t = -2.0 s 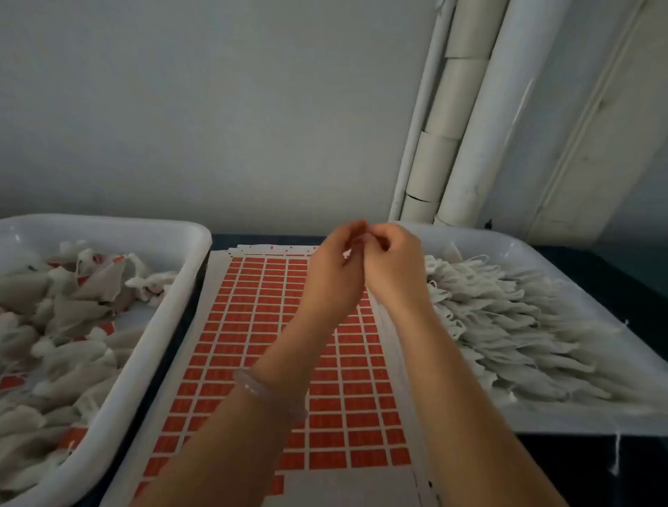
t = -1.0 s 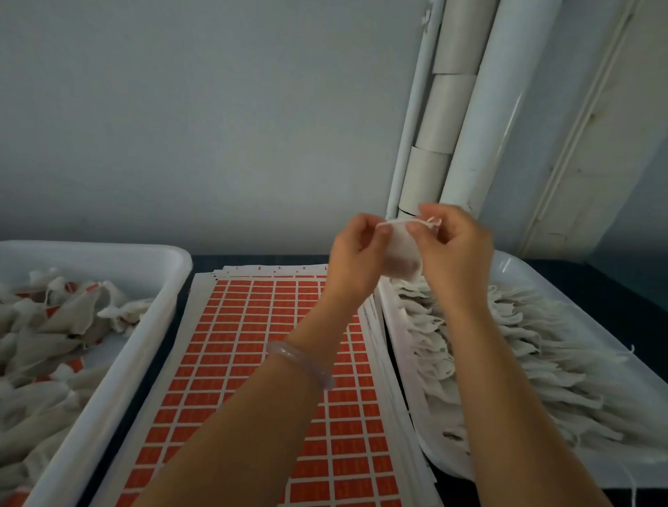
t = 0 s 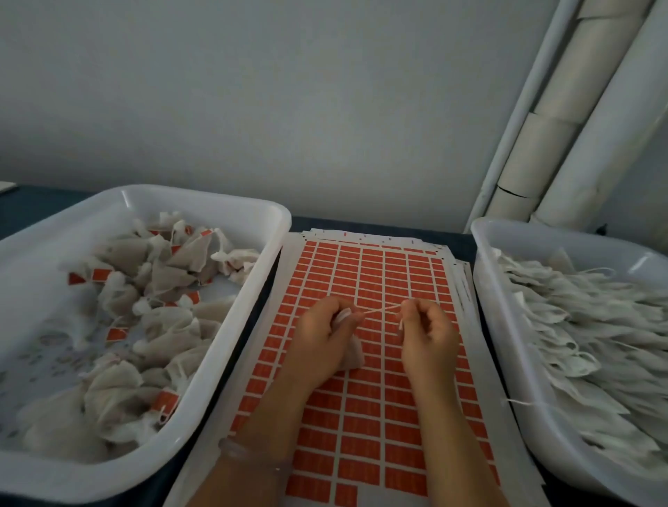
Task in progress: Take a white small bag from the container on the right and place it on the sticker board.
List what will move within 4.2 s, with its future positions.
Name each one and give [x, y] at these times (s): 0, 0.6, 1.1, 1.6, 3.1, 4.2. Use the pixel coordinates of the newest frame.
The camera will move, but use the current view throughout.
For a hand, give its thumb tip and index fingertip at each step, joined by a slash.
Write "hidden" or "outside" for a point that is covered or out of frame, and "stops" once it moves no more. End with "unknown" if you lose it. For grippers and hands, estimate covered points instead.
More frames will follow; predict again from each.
small white drawstring bag: [350, 345] [357, 345] [353, 336] [370, 348] [368, 370] [365, 361]
left hand: [360, 307]/[359, 315] [366, 317]/[372, 322] [353, 301]/[358, 314] [361, 347]/[356, 348] [371, 336]/[372, 346] [365, 331]/[380, 325]
right hand: [408, 297]/[398, 306] [370, 303]/[353, 326] [379, 311]/[372, 322] [356, 338]/[365, 358] [375, 320]/[353, 324] [371, 334]/[369, 339]

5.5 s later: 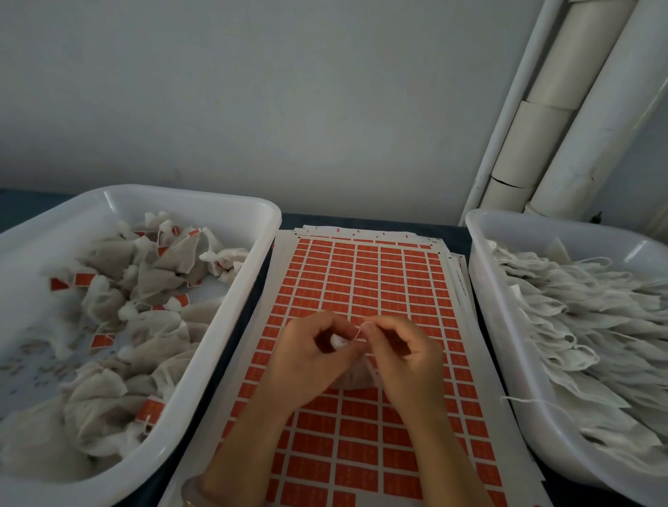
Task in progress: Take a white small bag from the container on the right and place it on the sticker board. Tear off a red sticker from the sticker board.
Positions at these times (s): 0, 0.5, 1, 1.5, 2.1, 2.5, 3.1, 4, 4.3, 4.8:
small white drawstring bag: [354, 368] [328, 364] [335, 351] [348, 340] [371, 332] [372, 333] [360, 331] stops
sheet of red stickers: [360, 337] [360, 337] [360, 337] [340, 324] [360, 320] [362, 319] [356, 305] [349, 313] [349, 312] [346, 318]
left hand: [367, 340]/[366, 338] [332, 327]/[341, 330] [349, 320]/[351, 304] [359, 434]/[368, 364] [363, 416]/[363, 368] [359, 398]/[367, 371] [357, 376]/[352, 378] [353, 388]/[338, 408] [340, 374]/[337, 386] [306, 356]/[308, 371]
right hand: [363, 327]/[358, 322] [351, 331]/[346, 330] [375, 313]/[364, 318] [373, 340]/[366, 351] [375, 360]/[385, 333] [374, 362]/[382, 337] [356, 407]/[346, 408] [351, 403]/[350, 384] [353, 412]/[350, 404] [354, 388]/[342, 368]

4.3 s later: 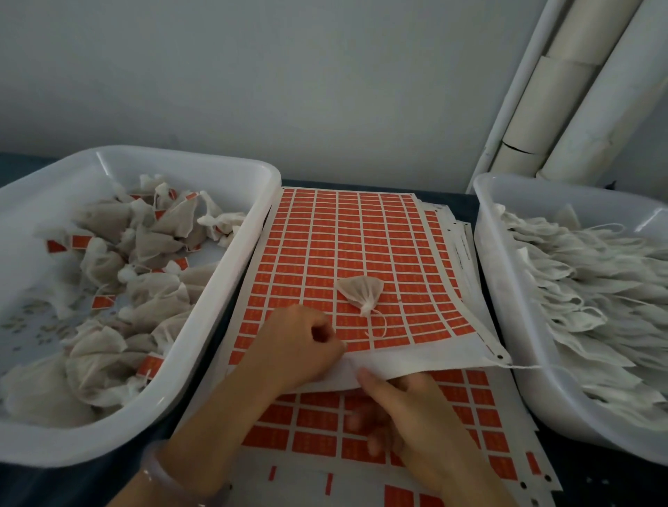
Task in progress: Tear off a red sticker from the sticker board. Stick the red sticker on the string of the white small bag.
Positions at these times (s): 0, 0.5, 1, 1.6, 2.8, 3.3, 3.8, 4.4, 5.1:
small white drawstring bag: [360, 292] [360, 292] [358, 296] [376, 314] [367, 327] [367, 341] [368, 345] stops
red sticker: hidden [312, 344] [342, 306] [414, 296] [392, 278] [372, 295] [377, 300] [378, 298] [374, 303]
left hand: [341, 336]/[337, 347] [306, 318]/[309, 332] [351, 303]/[357, 312] [379, 310]/[396, 283] [367, 302]/[373, 272] [384, 311]/[388, 268] [385, 318]/[390, 277] [384, 316]/[390, 273] [386, 322]/[393, 277]
right hand: [352, 371]/[350, 363] [354, 350]/[343, 330] [347, 328]/[343, 316] [411, 291]/[427, 274] [391, 283]/[393, 281] [370, 301]/[376, 300] [379, 301]/[381, 304] [379, 301]/[371, 302] [376, 304]/[371, 307]

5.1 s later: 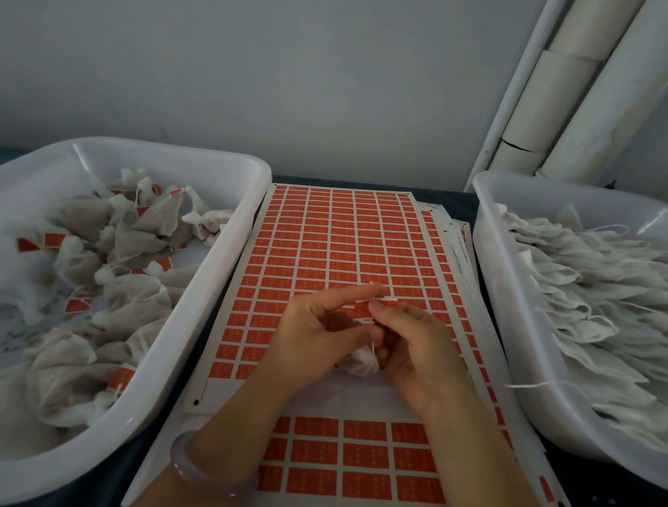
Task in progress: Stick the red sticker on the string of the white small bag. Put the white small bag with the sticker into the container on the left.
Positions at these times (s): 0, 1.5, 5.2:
small white drawstring bag: [360, 360] [355, 352] [186, 271]
left hand: [381, 330]/[389, 282] [363, 301]/[372, 288] [514, 230]/[526, 212]
right hand: [370, 311]/[365, 314] [389, 303]/[379, 287] [544, 214]/[529, 226]

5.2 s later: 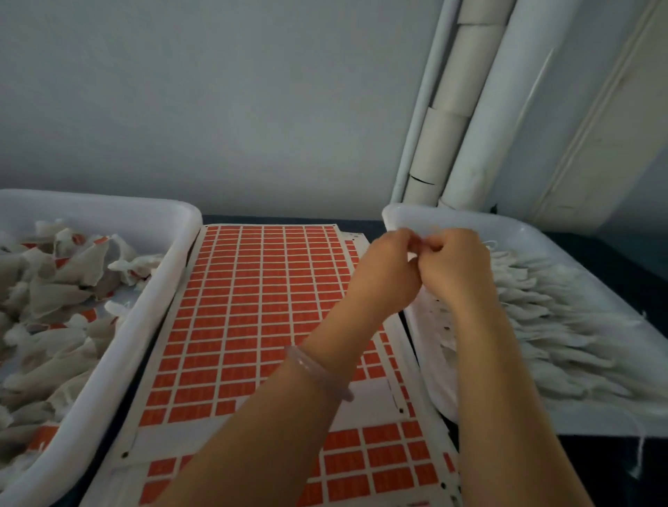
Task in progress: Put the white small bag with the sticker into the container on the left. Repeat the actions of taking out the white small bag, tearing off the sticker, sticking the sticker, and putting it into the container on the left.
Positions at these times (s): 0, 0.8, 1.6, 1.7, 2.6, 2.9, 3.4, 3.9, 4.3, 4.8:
small white drawstring bag: [413, 256] [365, 228] [270, 347] [271, 347] [268, 328] [277, 334] [285, 329] [300, 343] [296, 331] [294, 360]
left hand: [407, 254]/[414, 238] [366, 187]/[369, 182] [289, 312]/[291, 313] [287, 311]/[288, 316] [289, 313]/[295, 316] [287, 315]/[290, 306] [289, 334]/[295, 318] [279, 334]/[288, 335] [281, 309]/[293, 324] [286, 336]/[295, 331]
right hand: [423, 241]/[416, 250] [373, 191]/[370, 205] [288, 315]/[283, 315] [296, 314]/[287, 317] [288, 306]/[273, 327] [303, 306]/[295, 307] [280, 327]/[286, 334] [294, 325]/[295, 333] [274, 336]/[278, 337] [285, 331]/[284, 336]

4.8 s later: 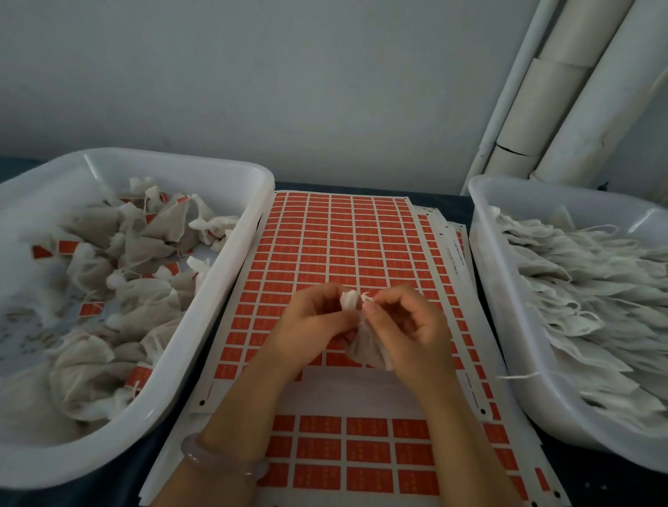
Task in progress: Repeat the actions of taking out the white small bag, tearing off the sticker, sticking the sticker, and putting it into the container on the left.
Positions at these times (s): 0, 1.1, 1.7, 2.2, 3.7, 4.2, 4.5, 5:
small white drawstring bag: [366, 337] [364, 346] [355, 344] [351, 338] [348, 347] [349, 341] stops
left hand: [358, 311]/[368, 307] [372, 303]/[374, 313] [363, 300]/[374, 307] [357, 295]/[365, 292] [359, 300]/[374, 309] [355, 294]/[367, 302] [367, 301]/[368, 292] [366, 301]/[370, 296]
right hand: [359, 305]/[360, 311] [379, 289]/[361, 292] [364, 310]/[351, 299] [358, 305]/[356, 308] [356, 313]/[356, 312] [356, 303]/[360, 301] [368, 298]/[369, 298] [376, 298]/[373, 302]

